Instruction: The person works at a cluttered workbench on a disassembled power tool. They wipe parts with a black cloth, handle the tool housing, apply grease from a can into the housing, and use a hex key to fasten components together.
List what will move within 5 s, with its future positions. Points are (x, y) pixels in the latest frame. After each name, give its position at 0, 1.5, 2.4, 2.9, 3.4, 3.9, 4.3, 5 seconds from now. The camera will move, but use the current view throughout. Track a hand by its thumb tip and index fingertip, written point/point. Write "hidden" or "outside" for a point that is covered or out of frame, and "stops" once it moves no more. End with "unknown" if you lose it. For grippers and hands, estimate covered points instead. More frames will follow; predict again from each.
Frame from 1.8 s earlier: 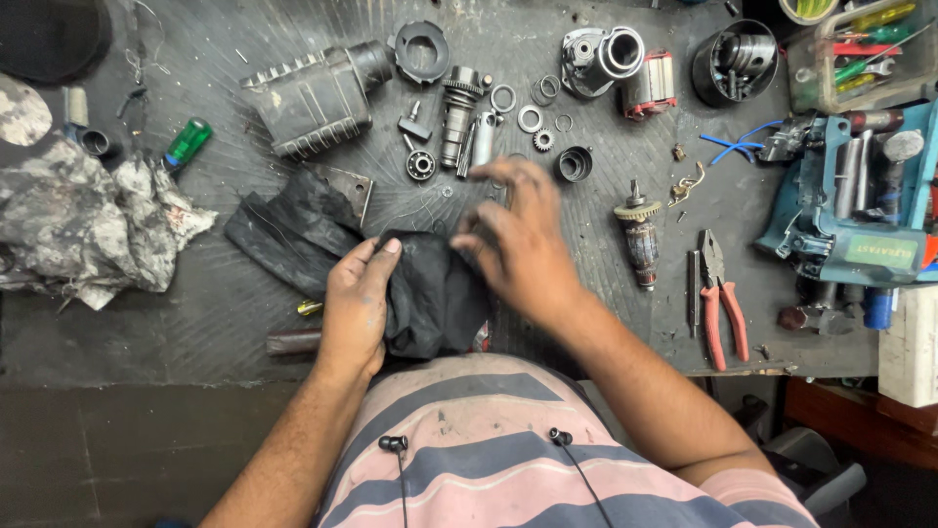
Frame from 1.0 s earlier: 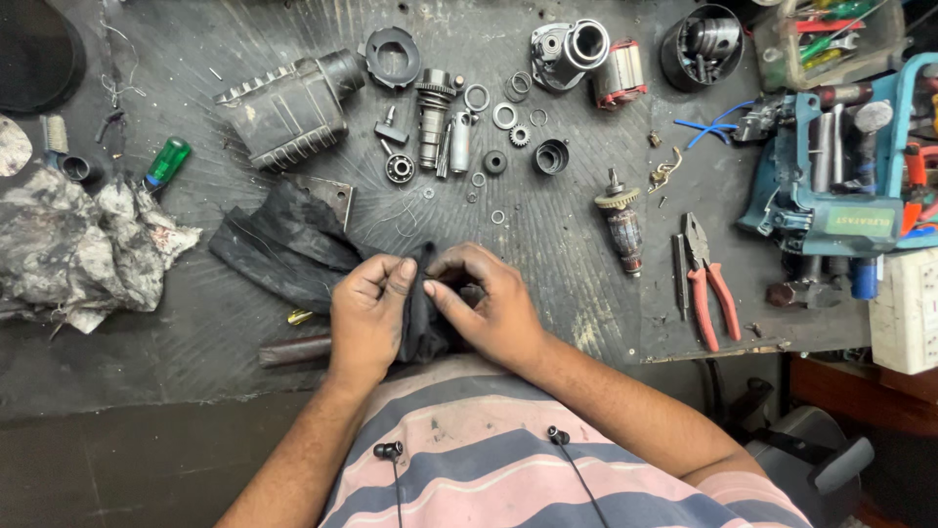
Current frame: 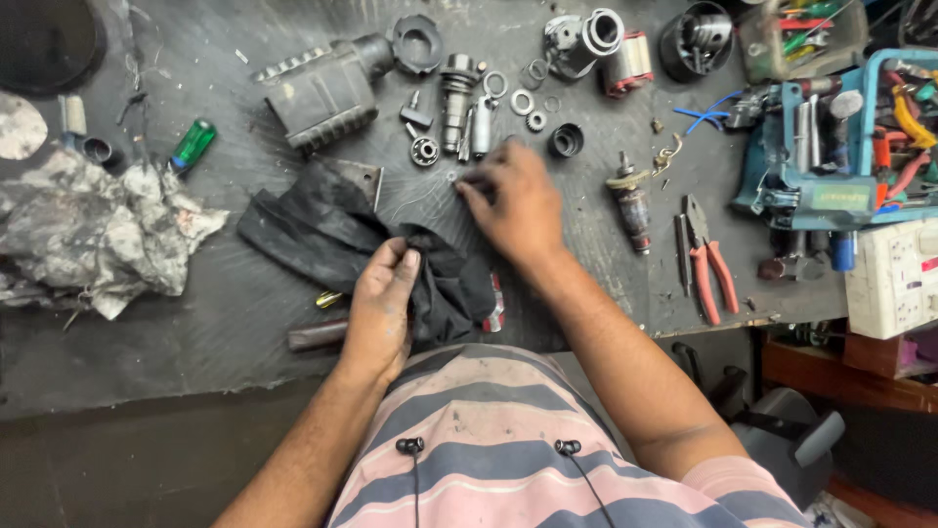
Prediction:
black cloth: (359, 252) (377, 256) (368, 251) (361, 244) (361, 243) (364, 251) (362, 245) (346, 352)
small metal washer: hidden (442, 254) hidden hidden hidden hidden hidden (469, 183)
left hand: (412, 254)/(424, 245) (384, 237)/(435, 249) (456, 265)/(458, 258) (464, 260)/(461, 263) (461, 249)/(455, 257) (444, 256)/(451, 262) (456, 291)/(433, 256) (253, 342)/(254, 306)
right hand: (468, 187)/(481, 176) (461, 283)/(451, 264) (480, 263)/(479, 230) (489, 250)/(485, 234) (485, 263)/(482, 238) (481, 254)/(478, 242) (470, 189)/(471, 173) (472, 387)/(451, 375)

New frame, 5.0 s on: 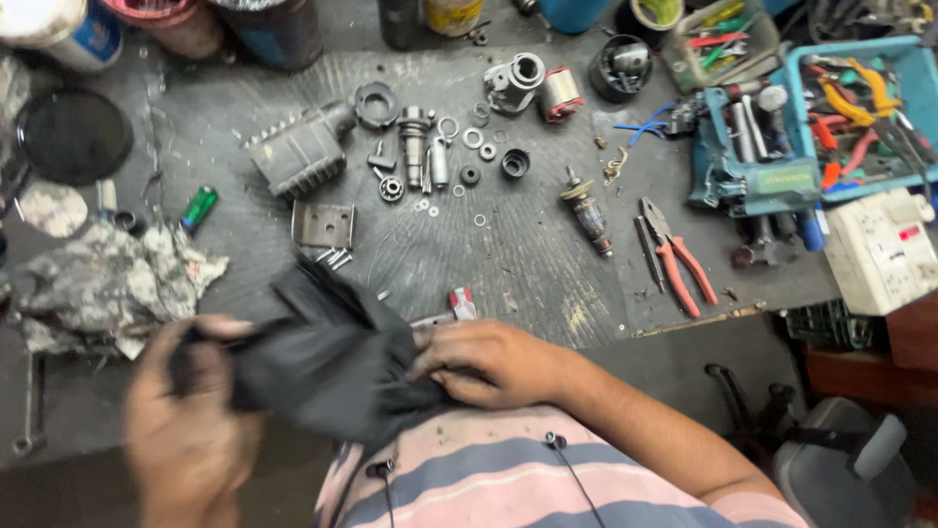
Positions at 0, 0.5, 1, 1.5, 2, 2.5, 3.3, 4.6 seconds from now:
black cloth: (322, 359) (381, 330) (444, 355) (595, 238) (505, 327) (578, 314) (482, 343) (509, 317)
teal motor housing: (765, 185) (765, 185) (765, 185) (765, 185) (772, 283) (694, 322) (586, 384) (694, 290)
left hand: (242, 357)/(242, 326) (419, 369)/(421, 340) (575, 416)/(591, 384) (634, 250)/(622, 227) (489, 355)/(482, 332) (636, 429)/(648, 358) (523, 429)/(524, 401) (616, 382)/(607, 369)
right hand: (440, 384)/(420, 374) (489, 419)/(478, 365) (580, 405)/(554, 328) (766, 235)/(802, 152) (731, 343)/(824, 252) (676, 410)/(685, 307) (529, 434)/(589, 408) (723, 264)/(689, 245)

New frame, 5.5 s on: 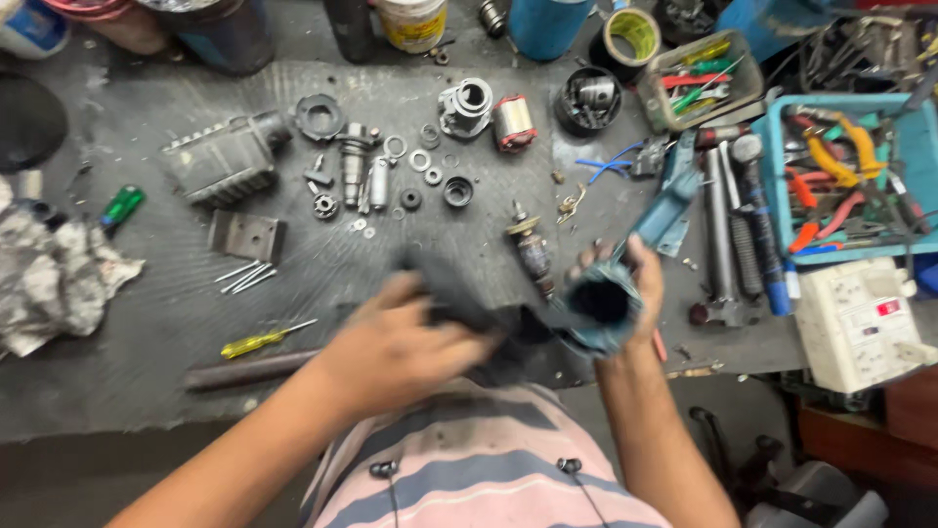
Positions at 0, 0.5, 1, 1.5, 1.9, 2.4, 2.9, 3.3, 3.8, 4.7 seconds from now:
black cloth: (476, 320) (351, 297) (231, 252) (60, 188) stops
teal motor housing: (608, 293) (567, 348) (549, 347) (501, 311) (406, 348) (403, 387) (385, 365) (385, 362) (392, 363) (368, 374)
red-ended motor stator: (513, 122) (513, 122) (513, 122) (513, 122) (513, 122) (513, 122) (513, 122) (513, 122) (490, 285) (393, 392)
left hand: (447, 360)/(488, 335) (368, 377)/(363, 304) (193, 309)/(161, 247) (474, 405)/(457, 274) (386, 395)/(389, 299) (395, 429)/(396, 343) (394, 386)/(377, 318) (393, 382)/(370, 322) (387, 379)/(370, 320) (381, 384)/(376, 331)
right hand: (636, 236)/(605, 254) (601, 278)/(570, 299) (571, 275)/(538, 297) (561, 277)/(527, 281) (565, 335)/(616, 299) (448, 412)/(419, 329) (426, 385)/(407, 323) (485, 135)/(564, 61) (467, 323)/(513, 250) (337, 444)/(382, 359)

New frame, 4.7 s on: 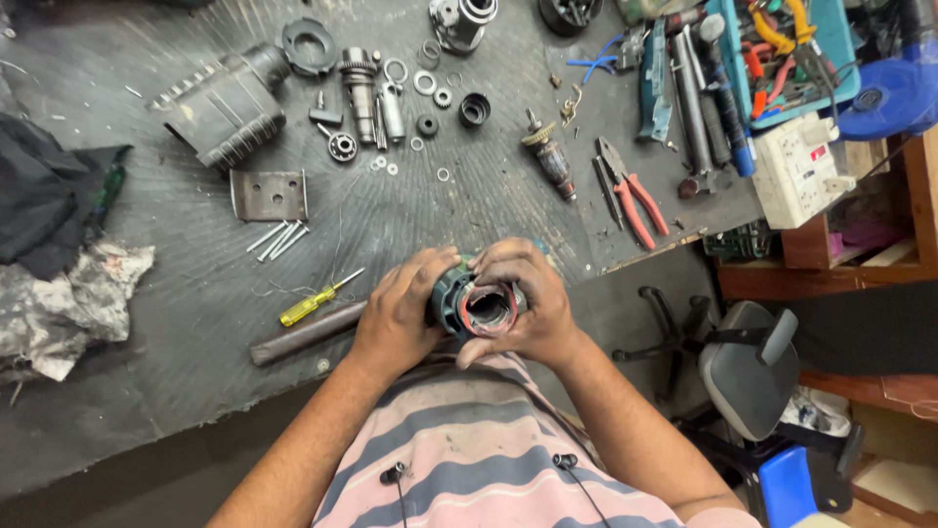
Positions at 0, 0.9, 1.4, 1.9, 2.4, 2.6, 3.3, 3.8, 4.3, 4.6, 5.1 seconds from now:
teal motor housing: (454, 298) (446, 286) (450, 288) (468, 279) (478, 279) (476, 279) (477, 274) (479, 275) (480, 273) (477, 269) (473, 267)
red-ended motor stator: (487, 307) (478, 285) (478, 287) (477, 285) (488, 303) (482, 299) (483, 297) (485, 298) (483, 295) (483, 289) (475, 282)
left hand: (450, 311)/(449, 258) (453, 303)/(439, 246) (458, 308)/(438, 248) (454, 326)/(422, 234) (500, 334)/(488, 271) (492, 325)/(489, 266) (499, 315)/(489, 257) (498, 315)/(486, 261) (502, 314)/(483, 259) (500, 307)/(483, 250) (500, 311)/(482, 242)
right hand: (456, 362)/(478, 276) (481, 314)/(470, 255) (479, 315)/(471, 256) (491, 337)/(468, 222) (470, 339)/(441, 260) (465, 334)/(440, 263) (469, 329)/(442, 257) (472, 332)/(444, 261) (472, 329)/(443, 260) (471, 324)/(442, 256) (463, 321)/(441, 253)

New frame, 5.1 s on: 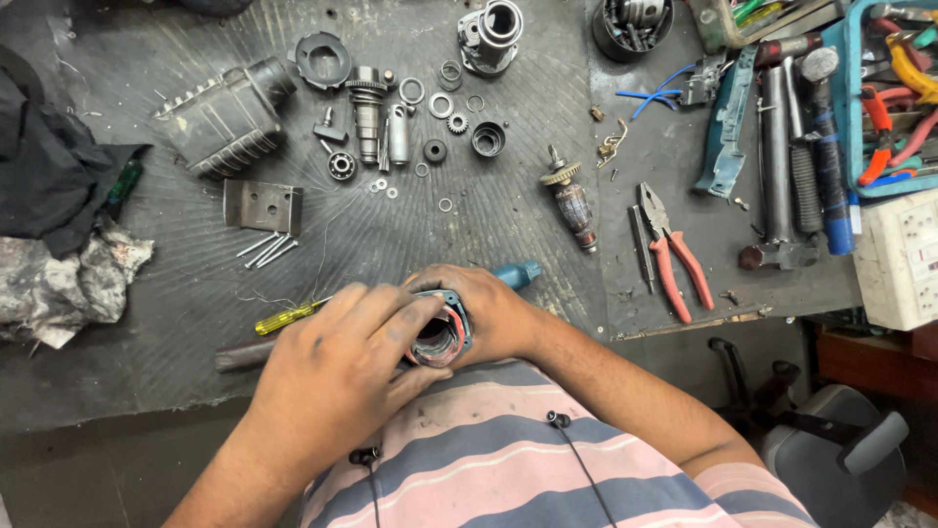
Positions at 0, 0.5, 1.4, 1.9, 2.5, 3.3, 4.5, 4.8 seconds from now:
teal motor housing: (447, 314) (431, 327) (436, 324) (465, 264) (515, 213) (515, 224) (515, 218) (524, 220)
red-ended motor stator: (437, 334) (438, 337) (441, 338) (516, 214) hidden hidden hidden hidden
red-headed hammer: (252, 355) (252, 355) (252, 355) (347, 336) (389, 396) (441, 520) (450, 329) (280, 405)
left hand: (437, 382)/(428, 303) (412, 375)/(385, 291) (416, 345)/(436, 289) (391, 361)/(379, 307) (415, 392)/(374, 352) (440, 462)/(422, 421) (445, 358)/(444, 347) (381, 459)/(365, 464)
right hand: (426, 369)/(412, 294) (425, 367)/(411, 299) (469, 342)/(426, 287) (475, 306)/(508, 181) (573, 143)/(525, 132) (567, 158)/(501, 153) (566, 147)/(501, 151) (571, 142)/(504, 150)

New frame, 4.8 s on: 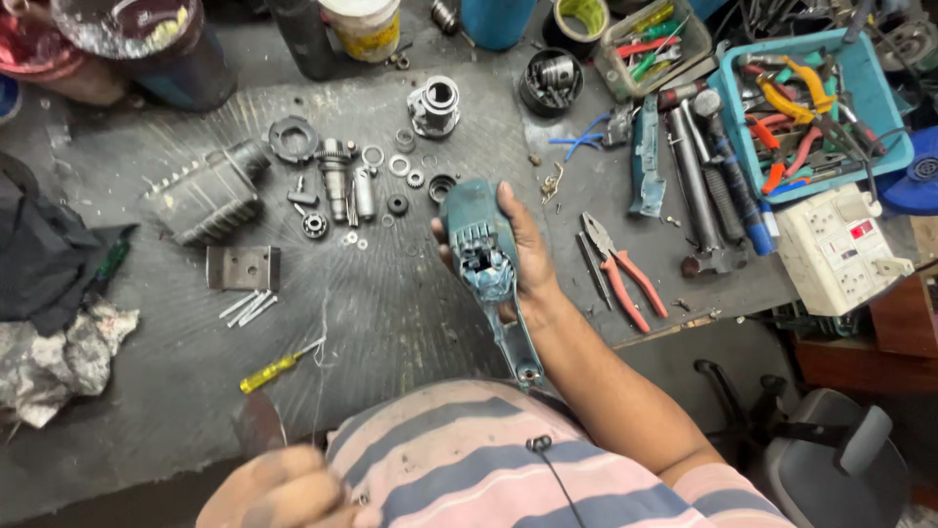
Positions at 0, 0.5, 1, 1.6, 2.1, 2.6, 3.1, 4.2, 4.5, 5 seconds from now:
teal motor housing: (481, 252) (466, 280) (468, 277) (474, 338) (457, 354) (430, 372) (427, 369) (430, 368) (435, 367) (429, 362)
red-ended motor stator: hidden hidden hidden (486, 333) (463, 354) (427, 382) (427, 371) stops
red-headed hammer: (267, 433) (280, 431) (358, 348) (274, 363) (312, 391) (355, 402) (412, 437) (319, 504) (319, 391) (428, 397)
left hand: (368, 486)/(352, 488) (371, 420)/(356, 413) (377, 354)/(351, 341) (293, 403)/(259, 394) (325, 429)/(299, 400) (355, 434)/(318, 405) (382, 453)/(389, 433) (375, 493)/(332, 449) (328, 444)/(311, 420) (393, 444)/(418, 404)
right hand: (510, 182)/(456, 195) (492, 214)/(439, 230) (492, 207)/(454, 220) (441, 383)/(531, 291) (429, 391)/(503, 343) (438, 413)/(418, 359) (431, 389)/(418, 340) (429, 399)/(425, 338) (432, 398)/(429, 336) (435, 377)/(426, 339)

